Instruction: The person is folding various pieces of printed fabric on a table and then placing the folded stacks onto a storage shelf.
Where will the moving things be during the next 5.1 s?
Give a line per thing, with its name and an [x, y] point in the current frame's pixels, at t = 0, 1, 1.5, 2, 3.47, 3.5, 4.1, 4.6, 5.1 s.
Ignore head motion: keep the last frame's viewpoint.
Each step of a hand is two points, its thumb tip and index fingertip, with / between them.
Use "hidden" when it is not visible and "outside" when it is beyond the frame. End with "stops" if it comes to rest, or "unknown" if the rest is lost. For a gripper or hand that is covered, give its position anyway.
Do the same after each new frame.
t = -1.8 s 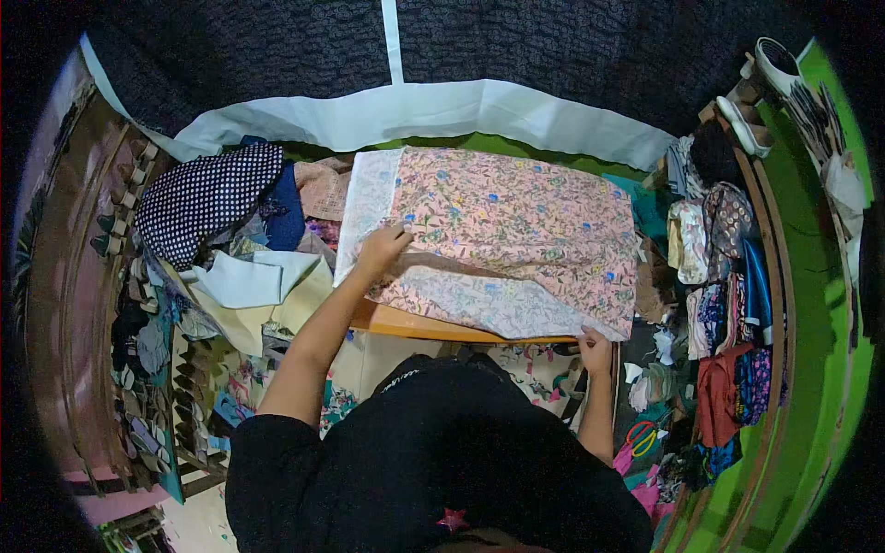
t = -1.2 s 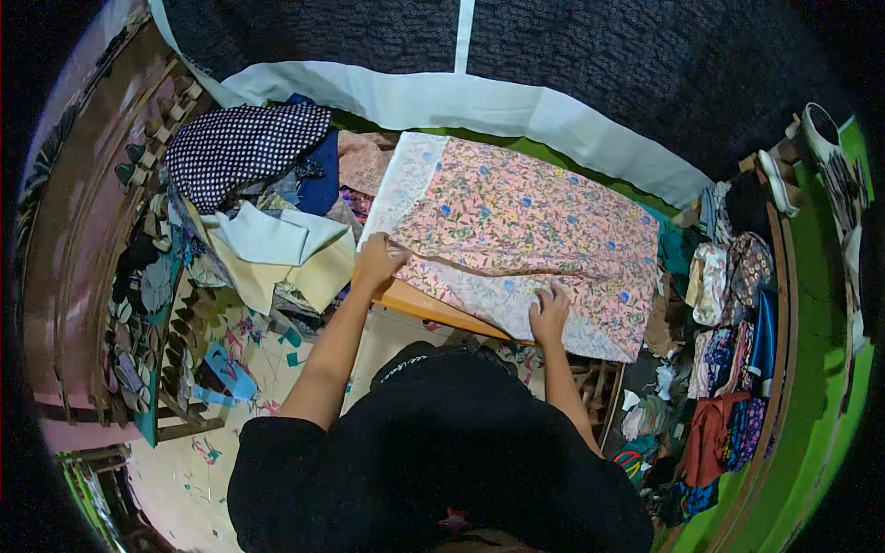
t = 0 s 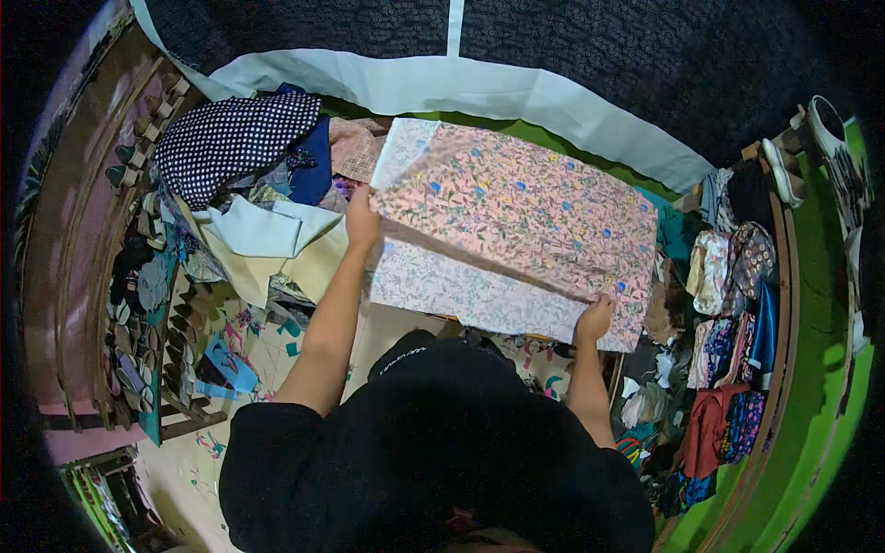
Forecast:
pink floral fabric: [509, 232] [487, 231] [495, 229] [496, 238] [507, 232] [508, 230] [506, 230] [510, 215] [500, 215]
left hand: [371, 206]/[374, 193] [329, 284]/[353, 278] [372, 287]/[378, 285] [345, 269]/[352, 259] [313, 202]/[321, 199] [315, 200]/[324, 199] [461, 216]/[443, 198] [513, 251]/[515, 227] [516, 242]/[513, 222]
right hand: [596, 304]/[600, 298] [603, 337]/[603, 330] [624, 328]/[624, 342] [656, 334]/[653, 324] [642, 334]/[640, 344] [643, 321]/[642, 333] [638, 211]/[627, 211] [642, 167]/[647, 160] [550, 170]/[549, 155]

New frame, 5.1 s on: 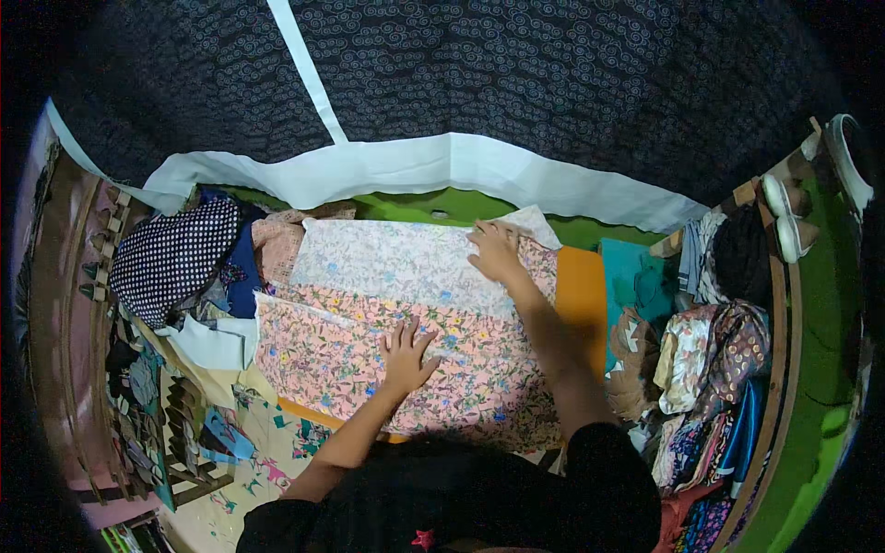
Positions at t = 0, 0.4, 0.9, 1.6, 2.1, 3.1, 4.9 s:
pink floral fabric: [418, 326] [432, 319] [462, 321] [446, 325] [436, 324] [391, 382] [345, 175]
left hand: [438, 355]/[434, 331] [529, 272]/[530, 252] [558, 204]/[546, 203] [495, 249]/[490, 233] [513, 295]/[520, 270] [421, 422]/[447, 412] [162, 166]/[144, 152]
right hand: [477, 257]/[475, 236] [545, 292]/[558, 290] [546, 302]/[548, 313] [553, 327]/[565, 330] [583, 341]/[589, 344] [516, 498]/[506, 488] [699, 268]/[699, 241]

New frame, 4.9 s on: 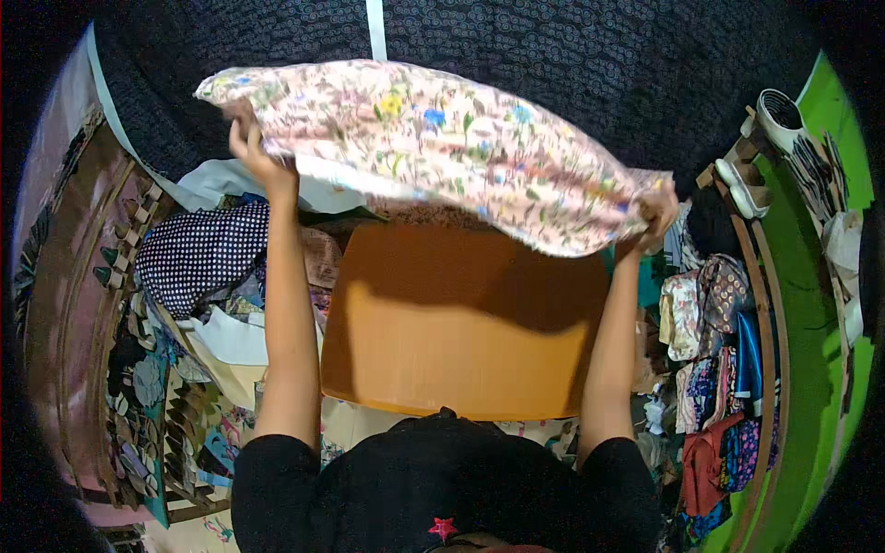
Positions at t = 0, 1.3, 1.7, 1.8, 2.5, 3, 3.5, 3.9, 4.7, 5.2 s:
pink floral fabric: [440, 145] [421, 391] [446, 333] [443, 324] [450, 294] [442, 317] [448, 341] [447, 345] [375, 404] [443, 314]
left hand: [277, 128]/[258, 115] [248, 393]/[250, 386] [290, 273]/[297, 268] [305, 241]/[312, 238] [342, 317]/[311, 321] [314, 336]/[302, 331] [313, 386]/[314, 382] [309, 393]/[326, 393] [130, 343]/[140, 314] [285, 179]/[300, 180]
right hand: [658, 208]/[654, 193] [619, 455]/[633, 421] [618, 338]/[619, 314] [608, 303]/[607, 285] [563, 330]/[588, 332] [575, 369]/[590, 371] [572, 400]/[584, 398] [566, 408]/[574, 409] [695, 376]/[694, 347] [647, 263]/[644, 255]

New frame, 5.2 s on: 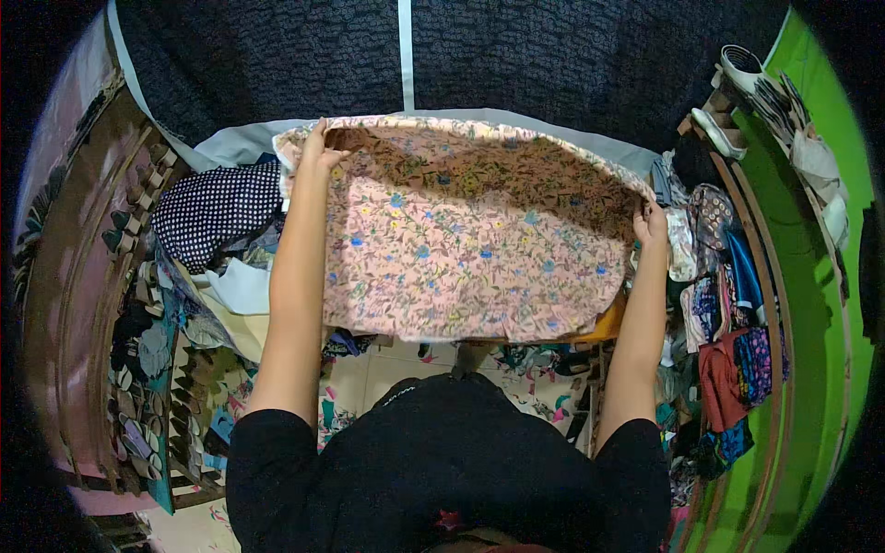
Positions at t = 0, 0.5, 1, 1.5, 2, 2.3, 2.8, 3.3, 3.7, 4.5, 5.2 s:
pink floral fabric: [467, 232] [467, 250] [467, 251] [457, 253] [465, 251] [473, 263] [473, 241] [462, 250] [465, 254] [463, 256] [434, 236]
left hand: [324, 113]/[335, 118] [341, 255]/[347, 251] [345, 264]/[316, 270] [418, 276]/[406, 256] [502, 260]/[497, 233] [520, 276]/[517, 248] [442, 237]/[452, 235] [432, 244]/[421, 247] [411, 247]/[402, 240] [461, 254]/[458, 228] [417, 222]/[433, 227]
right hand: [649, 194]/[646, 189] [596, 284]/[599, 283] [586, 283]/[605, 284] [581, 270]/[585, 277] [586, 264]/[589, 257] [624, 259]/[626, 246] [499, 227]/[512, 224] [507, 236]/[519, 218] [507, 278]/[517, 253] [523, 272]/[547, 261] [437, 221]/[456, 191]

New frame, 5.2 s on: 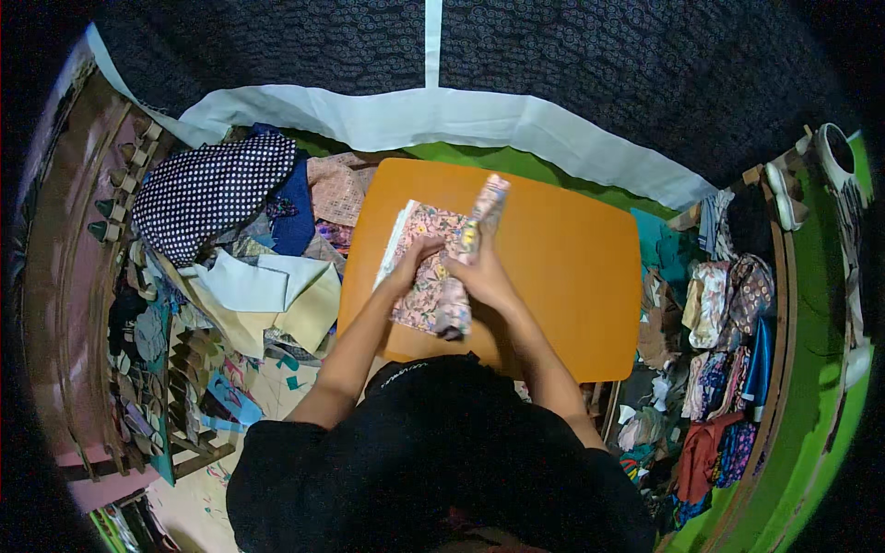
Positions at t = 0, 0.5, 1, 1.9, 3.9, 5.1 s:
pink floral fabric: [442, 263] [423, 259] [423, 276] [420, 288] [511, 489] [620, 543]
left hand: [425, 237]/[444, 239] [396, 253]/[404, 254] [397, 287]/[402, 273] [416, 264]/[410, 237] [528, 450]/[568, 442] [631, 523]/[635, 535]
right hand: [447, 258]/[477, 216] [420, 295]/[424, 274] [433, 282]/[451, 246] [425, 280]/[439, 240] [511, 525]/[537, 523] outside

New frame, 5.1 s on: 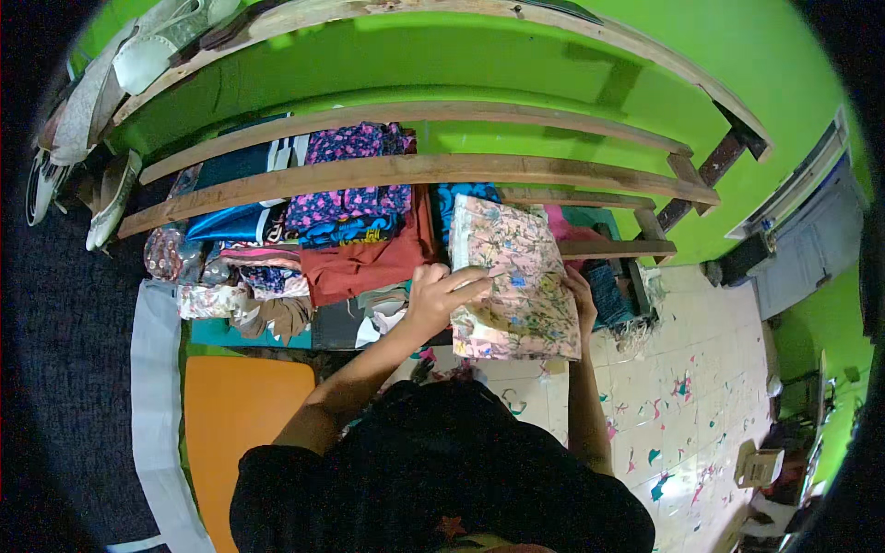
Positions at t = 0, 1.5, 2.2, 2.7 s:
pink floral fabric: [512, 282] [483, 198] [473, 219] [475, 216]
left hand: [473, 294]/[487, 284] [465, 207]/[433, 171] [487, 187]/[469, 170] [470, 187]/[460, 174]
right hand: [561, 297]/[562, 280] [498, 176]/[493, 173] [494, 192]/[494, 183] [496, 216]/[500, 197]

